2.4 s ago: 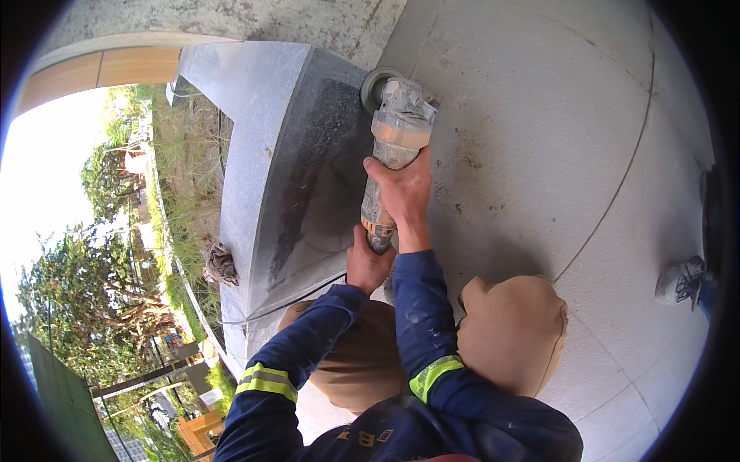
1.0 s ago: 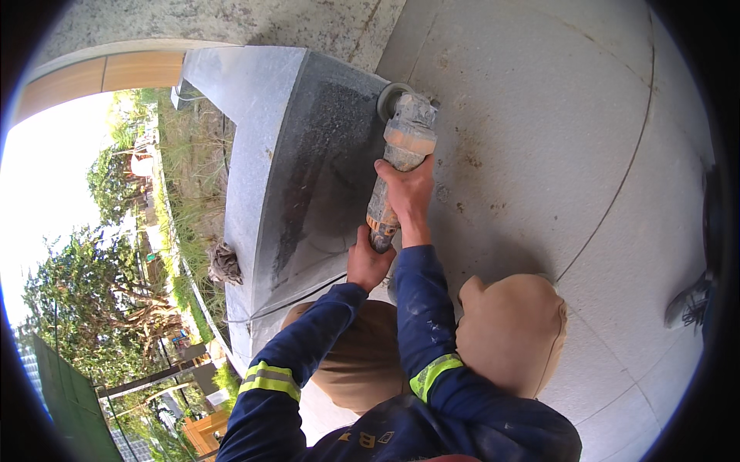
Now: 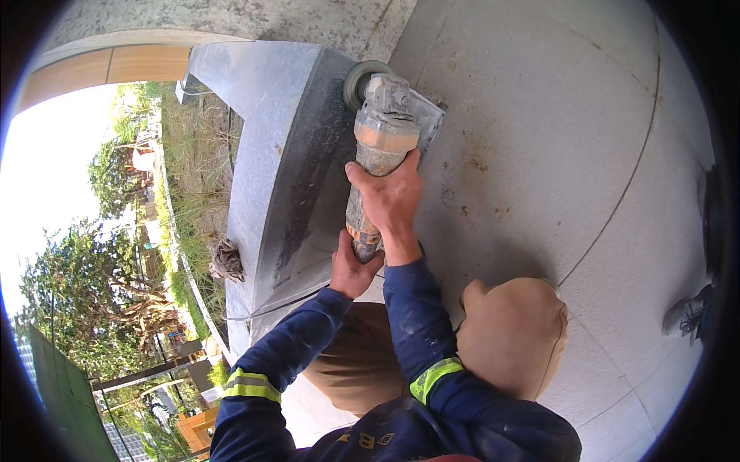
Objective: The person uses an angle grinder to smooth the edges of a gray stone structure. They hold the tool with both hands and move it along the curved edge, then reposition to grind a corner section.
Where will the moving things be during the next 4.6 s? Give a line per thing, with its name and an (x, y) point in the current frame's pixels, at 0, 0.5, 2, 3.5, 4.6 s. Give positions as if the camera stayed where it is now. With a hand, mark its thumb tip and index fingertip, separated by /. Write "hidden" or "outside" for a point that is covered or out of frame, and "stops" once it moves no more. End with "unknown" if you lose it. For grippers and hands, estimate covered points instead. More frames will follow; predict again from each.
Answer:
dusty orange and gray angle grinder: (377, 164) (382, 171) (406, 181) (396, 184) (393, 163)
left hand: (382, 252)/(360, 230) (337, 258)/(319, 234) (283, 184)/(248, 157) (279, 183)/(251, 160) (271, 182)/(252, 158)
right hand: (353, 163)/(392, 150) (359, 168)/(390, 147) (395, 168)/(413, 159) (382, 169)/(404, 160) (371, 156)/(407, 147)

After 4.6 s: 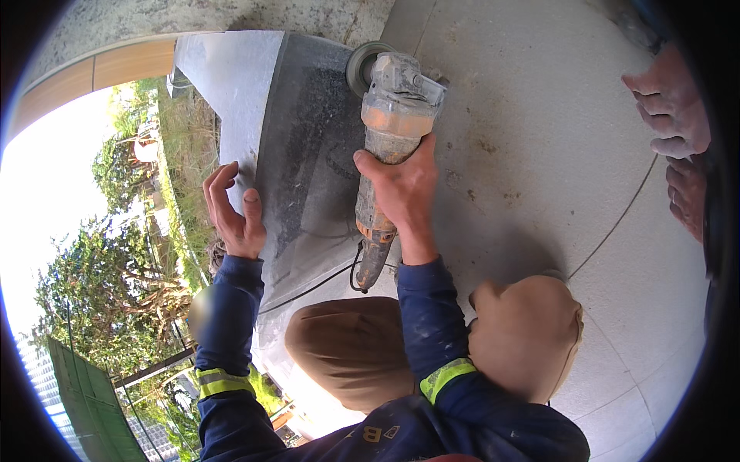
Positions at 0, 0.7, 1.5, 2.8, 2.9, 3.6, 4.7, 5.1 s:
dusty orange and gray angle grinder: (386, 156) (368, 144) (411, 172) (408, 173) (410, 173) (411, 167) (411, 157) (413, 160)
right hand: (360, 150)/(402, 136) (331, 157)/(380, 131) (398, 159)/(419, 139) (397, 154)/(416, 140) (399, 155)/(417, 142) (403, 149)/(426, 137) (398, 144)/(427, 133) (399, 144)/(428, 135)

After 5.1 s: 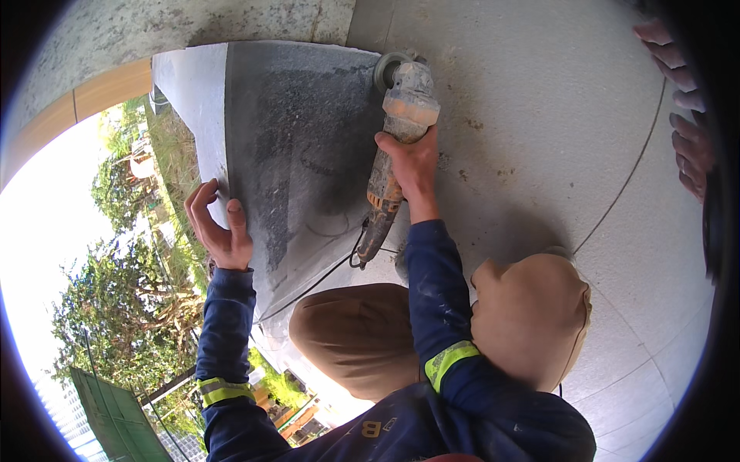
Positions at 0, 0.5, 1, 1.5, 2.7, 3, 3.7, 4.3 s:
dusty orange and gray angle grinder: (395, 148) (395, 144) (387, 154) (382, 157) (387, 156) (376, 157) (411, 169) (406, 160)
left hand: (234, 200)/(211, 182) (235, 198)/(212, 181) (232, 199)/(210, 181) (237, 197)/(212, 180) (238, 198)/(213, 180) (239, 196)/(214, 180) (263, 222)/(236, 207) (412, 221)/(376, 204)
right hand: (378, 133)/(408, 119) (379, 129)/(408, 116) (369, 142)/(401, 127) (363, 151)/(396, 131) (361, 150)/(396, 133) (353, 157)/(388, 135) (401, 151)/(410, 135) (398, 146)/(411, 133)

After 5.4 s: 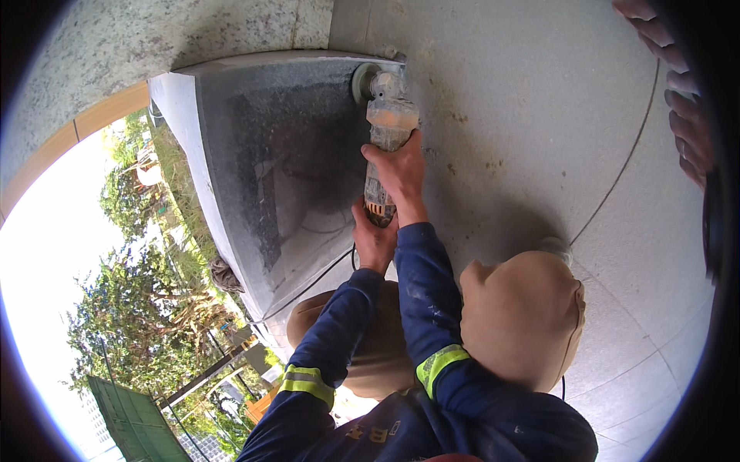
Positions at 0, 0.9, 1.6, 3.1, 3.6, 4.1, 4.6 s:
right hand: (367, 148)/(400, 138) (364, 149)/(399, 138) (365, 147)/(400, 137) (353, 155)/(392, 141) (360, 153)/(397, 139) stops

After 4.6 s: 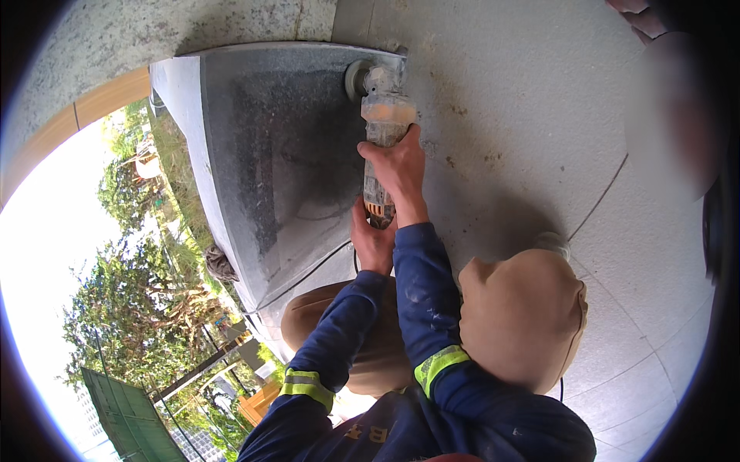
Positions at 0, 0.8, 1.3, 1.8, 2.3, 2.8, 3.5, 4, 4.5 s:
dusty orange and gray angle grinder: (384, 148) (386, 145) (383, 138) (391, 141) (391, 141) (392, 135) (392, 139) (390, 143) (396, 141)
left hand: (397, 209)/(361, 194) (398, 204)/(362, 188) (394, 198)/(360, 182) (399, 199)/(363, 182) stops
right hand: (364, 142)/(400, 129) (368, 137)/(405, 127) (367, 132)/(404, 123) (373, 134)/(407, 127) (375, 134)/(409, 126) (373, 130)/(407, 123) (374, 132)/(407, 125) (374, 135)/(408, 128) (380, 131)/(415, 123)

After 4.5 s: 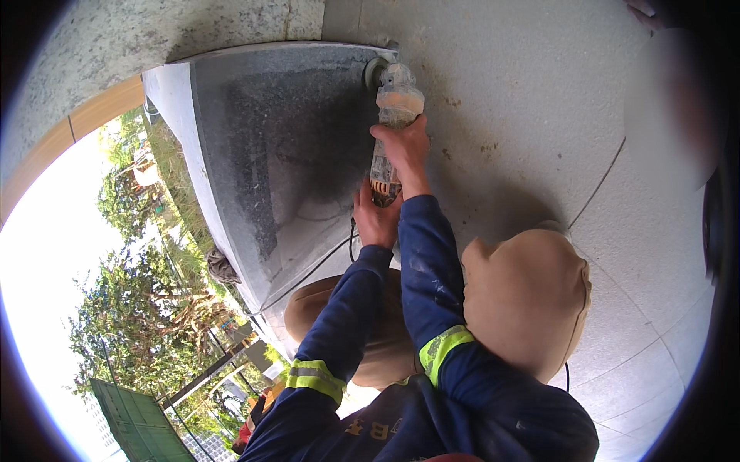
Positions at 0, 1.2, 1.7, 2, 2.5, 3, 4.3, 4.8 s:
dusty orange and gray angle grinder: (392, 136) (390, 140) (394, 135) (399, 135) (398, 132) (393, 136) (438, 128) (433, 129)
left hand: (399, 192)/(365, 176) (398, 195)/(362, 180) (406, 189)/(369, 174) (408, 188)/(374, 173) (409, 185)/(370, 170) (402, 189)/(364, 174) (434, 204)/(404, 169) (440, 191)/(409, 163)
right hand: (375, 127)/(410, 118) (374, 133)/(403, 123) (380, 125)/(410, 117) (385, 125)/(411, 116) (382, 120)/(411, 113) (377, 126)/(408, 117) (431, 110)/(436, 101) (425, 112)/(431, 103)

